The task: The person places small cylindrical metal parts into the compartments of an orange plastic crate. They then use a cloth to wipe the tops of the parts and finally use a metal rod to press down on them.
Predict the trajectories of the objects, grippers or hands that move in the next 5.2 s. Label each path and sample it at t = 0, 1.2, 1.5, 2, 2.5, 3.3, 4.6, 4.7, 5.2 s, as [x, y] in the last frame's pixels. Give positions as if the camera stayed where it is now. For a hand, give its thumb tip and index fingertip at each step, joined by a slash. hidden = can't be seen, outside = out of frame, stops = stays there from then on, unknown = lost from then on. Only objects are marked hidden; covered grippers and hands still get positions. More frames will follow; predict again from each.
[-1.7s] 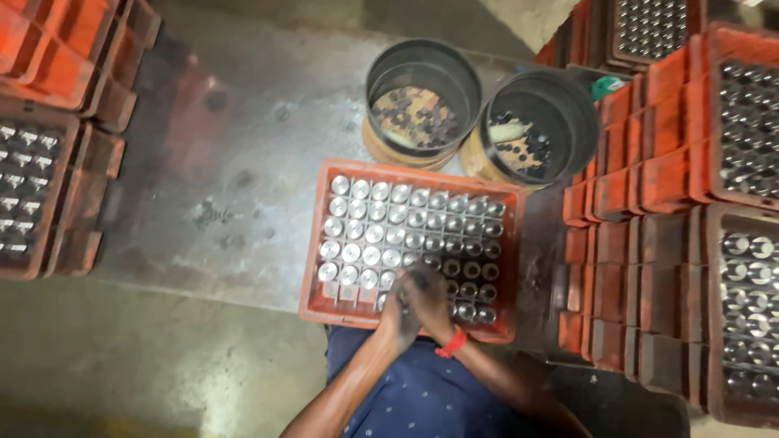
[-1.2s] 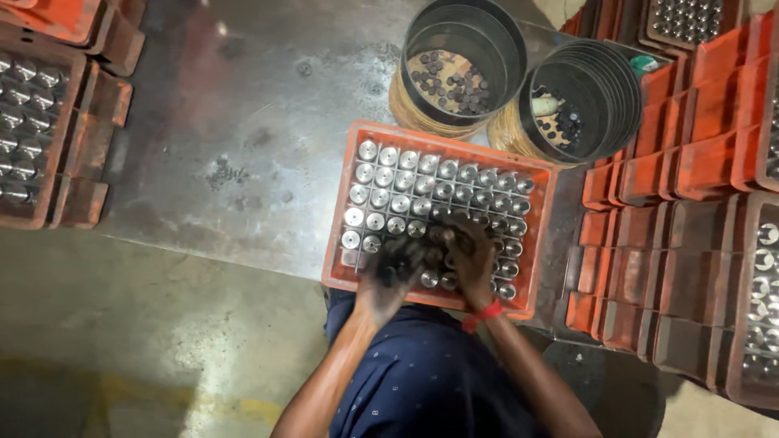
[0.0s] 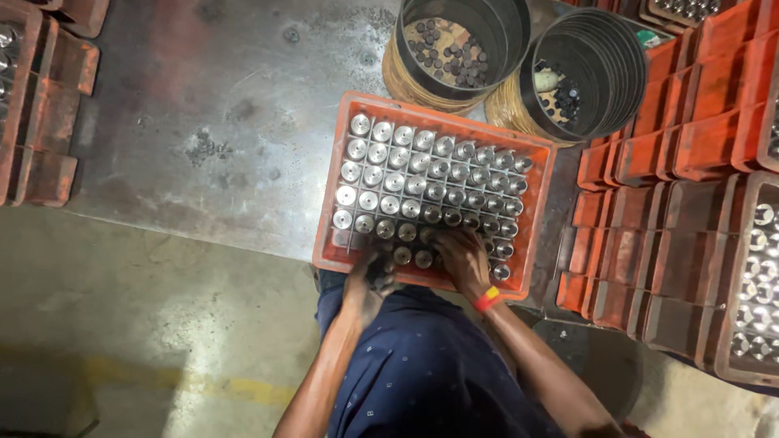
handful of small black discs: [377, 273] [375, 284] [387, 282] [370, 278] [391, 275] [397, 255] [395, 250] [395, 244] [372, 254]
left hand: [371, 252]/[384, 254] [372, 258]/[377, 260] [395, 256]/[401, 253] [365, 258]/[375, 256] [395, 260]/[400, 253] [398, 239]/[403, 235] [388, 227]/[392, 218] [386, 220]/[385, 210] [370, 222]/[375, 221]
right hand: [440, 246]/[437, 234] [427, 265]/[433, 258] [427, 262]/[432, 252] [415, 262]/[412, 253] [408, 271]/[411, 252] [413, 255]/[415, 231] [403, 237]/[399, 223] [408, 229]/[405, 214] [433, 202]/[422, 190]

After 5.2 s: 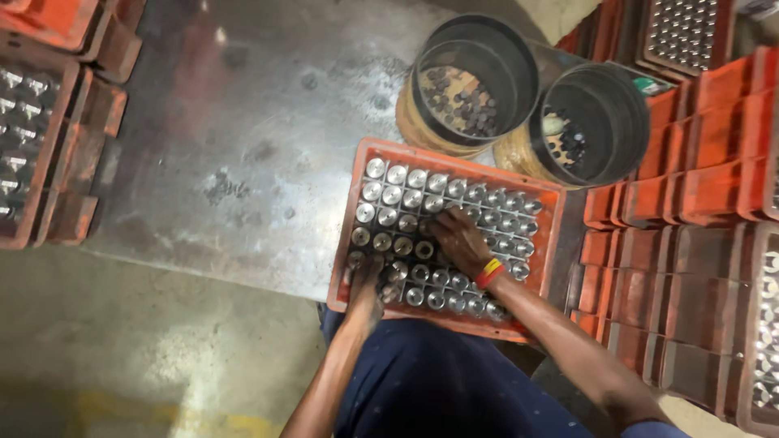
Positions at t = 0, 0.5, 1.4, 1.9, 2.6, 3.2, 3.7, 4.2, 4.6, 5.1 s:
handful of small black discs: [381, 290] [381, 294] [375, 301] [380, 286] [375, 272] [376, 276] [362, 281] hidden hidden hidden
left hand: [379, 258]/[384, 256] [375, 271]/[383, 272] [370, 275]/[381, 278] [375, 261]/[394, 262] [339, 245]/[386, 227] [339, 242]/[394, 228] [317, 248]/[376, 227] [351, 244]/[394, 224] [306, 265]/[358, 237] [341, 266]/[347, 245]
right hand: [442, 238]/[431, 226] [437, 239]/[425, 224] [432, 204]/[435, 197] [413, 253]/[411, 237] [434, 198]/[436, 178] [432, 226]/[428, 212] [419, 179]/[415, 170] [390, 281]/[389, 261] [430, 207]/[426, 195] [450, 188]/[449, 173]

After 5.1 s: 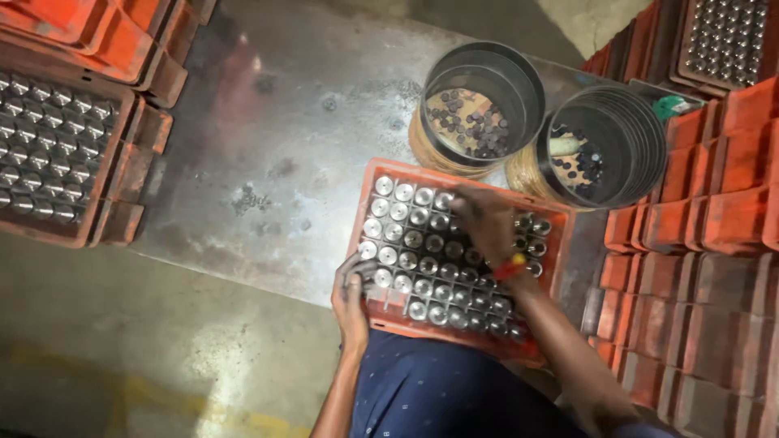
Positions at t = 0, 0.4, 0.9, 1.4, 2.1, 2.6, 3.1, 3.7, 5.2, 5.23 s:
handful of small black discs: hidden hidden hidden [529, 180] [497, 260] [397, 286] [380, 293] [377, 296] [398, 310] [396, 310]
left hand: [351, 277]/[360, 257] [362, 283]/[354, 277] [348, 290]/[341, 286] [352, 290]/[346, 292] [378, 284]/[377, 281] [397, 263]/[416, 266] [373, 265]/[379, 263] [366, 275]/[384, 280] [393, 293]/[404, 290] [390, 289]/[402, 294]
right hand: [461, 205]/[460, 191] [527, 178]/[523, 160] [515, 201]/[503, 191] [522, 188]/[517, 173] [518, 234]/[507, 238] [398, 270]/[400, 260] [432, 245]/[423, 233] [433, 272]/[427, 255] [408, 296]/[404, 289] [409, 294]/[406, 286]

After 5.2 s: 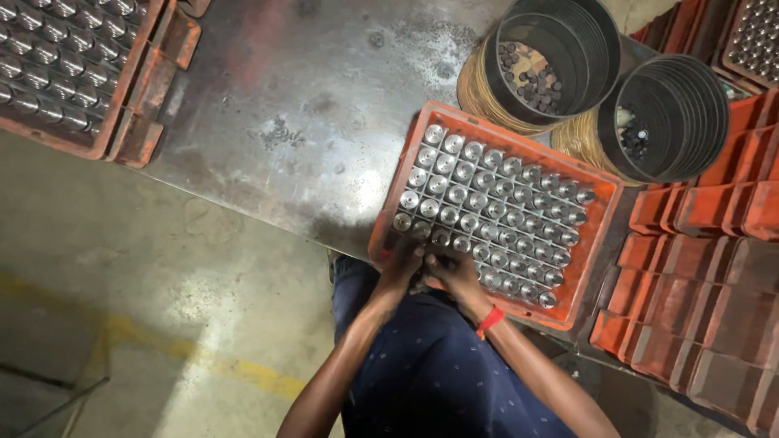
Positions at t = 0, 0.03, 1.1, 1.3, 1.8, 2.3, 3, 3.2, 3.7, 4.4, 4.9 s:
handful of small black discs: [417, 268] [416, 268] [392, 265] [383, 264] [408, 243] [397, 245] [402, 241] [402, 244] [410, 240] [395, 251] [412, 248]
left hand: [416, 250]/[424, 249] [412, 247]/[422, 253] [388, 247]/[397, 243] [377, 243]/[385, 243] [405, 225]/[412, 220] [393, 223]/[402, 224] [391, 215]/[405, 217] [392, 224]/[403, 227] [413, 216]/[421, 216] [387, 223]/[398, 228] [410, 229]/[417, 231]
right hand: [429, 255]/[425, 248] [430, 253]/[426, 246] [445, 228]/[441, 221] [448, 219]/[446, 208] [433, 227]/[433, 218] [451, 203]/[439, 186] [448, 204]/[448, 198] [457, 176]/[454, 165] [446, 210]/[448, 198] [453, 159]/[446, 149] [421, 235]/[420, 225]

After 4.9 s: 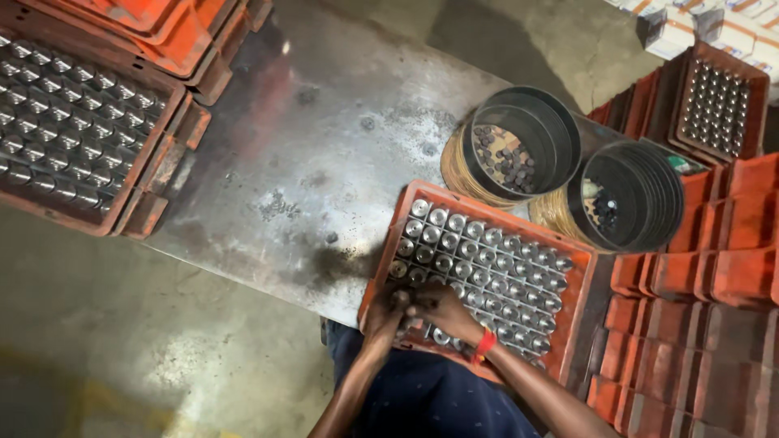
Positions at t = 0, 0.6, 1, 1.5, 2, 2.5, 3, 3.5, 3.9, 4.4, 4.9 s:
handful of small black discs: [403, 311] [390, 314] [406, 313] [384, 312] [404, 308] [384, 308] [393, 304] hidden hidden hidden hidden
left hand: [400, 293]/[407, 294] [392, 298]/[396, 289] [406, 294]/[411, 293] [379, 286]/[386, 295] [400, 292]/[404, 289] [379, 291]/[388, 293] [392, 296]/[396, 289] [370, 308]/[374, 305] [360, 299]/[342, 284] [331, 279]/[306, 272] [320, 278]/[299, 272]
right hand: [411, 299]/[410, 288] [423, 208]/[419, 201] [413, 296]/[409, 287] [413, 232]/[412, 225] [408, 302]/[404, 290] [415, 250]/[412, 235] [407, 284]/[410, 263] [409, 275]/[399, 261] [433, 258]/[429, 244] [539, 223]/[528, 206] [523, 227]/[521, 213]

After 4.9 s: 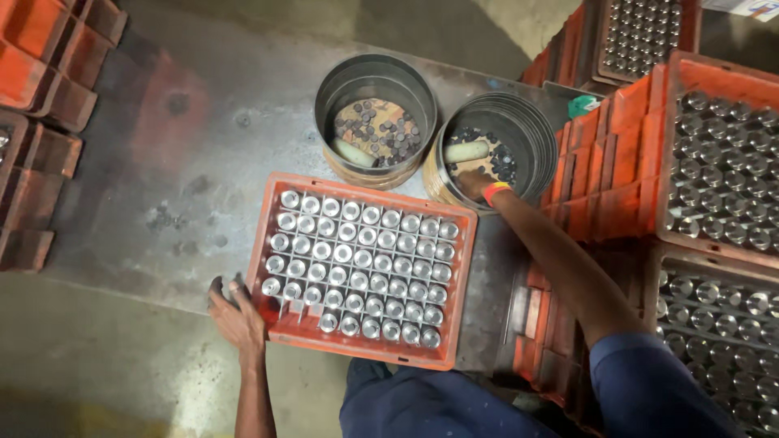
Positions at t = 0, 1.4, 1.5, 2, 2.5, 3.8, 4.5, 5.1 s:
pale cylindrical rod: [466, 151] [466, 151] [466, 151] [466, 151] [466, 151] [480, 273] [452, 320] [447, 324]
handful of small black discs: hidden [252, 314] [253, 312] [301, 296] [495, 212] hidden hidden hidden
left hand: [234, 282]/[217, 279] [241, 296]/[256, 292] [238, 294]/[254, 286] [290, 286]/[302, 278] [280, 243]/[259, 236] [285, 227]/[279, 240] [282, 213]/[281, 220] [277, 210]/[277, 218]
right hand: [446, 196]/[446, 182] [323, 295]/[315, 283] [325, 297]/[319, 287] [358, 282]/[358, 283] [515, 207]/[475, 206] [501, 267]/[494, 261] [466, 313]/[475, 286] [460, 315]/[472, 289]

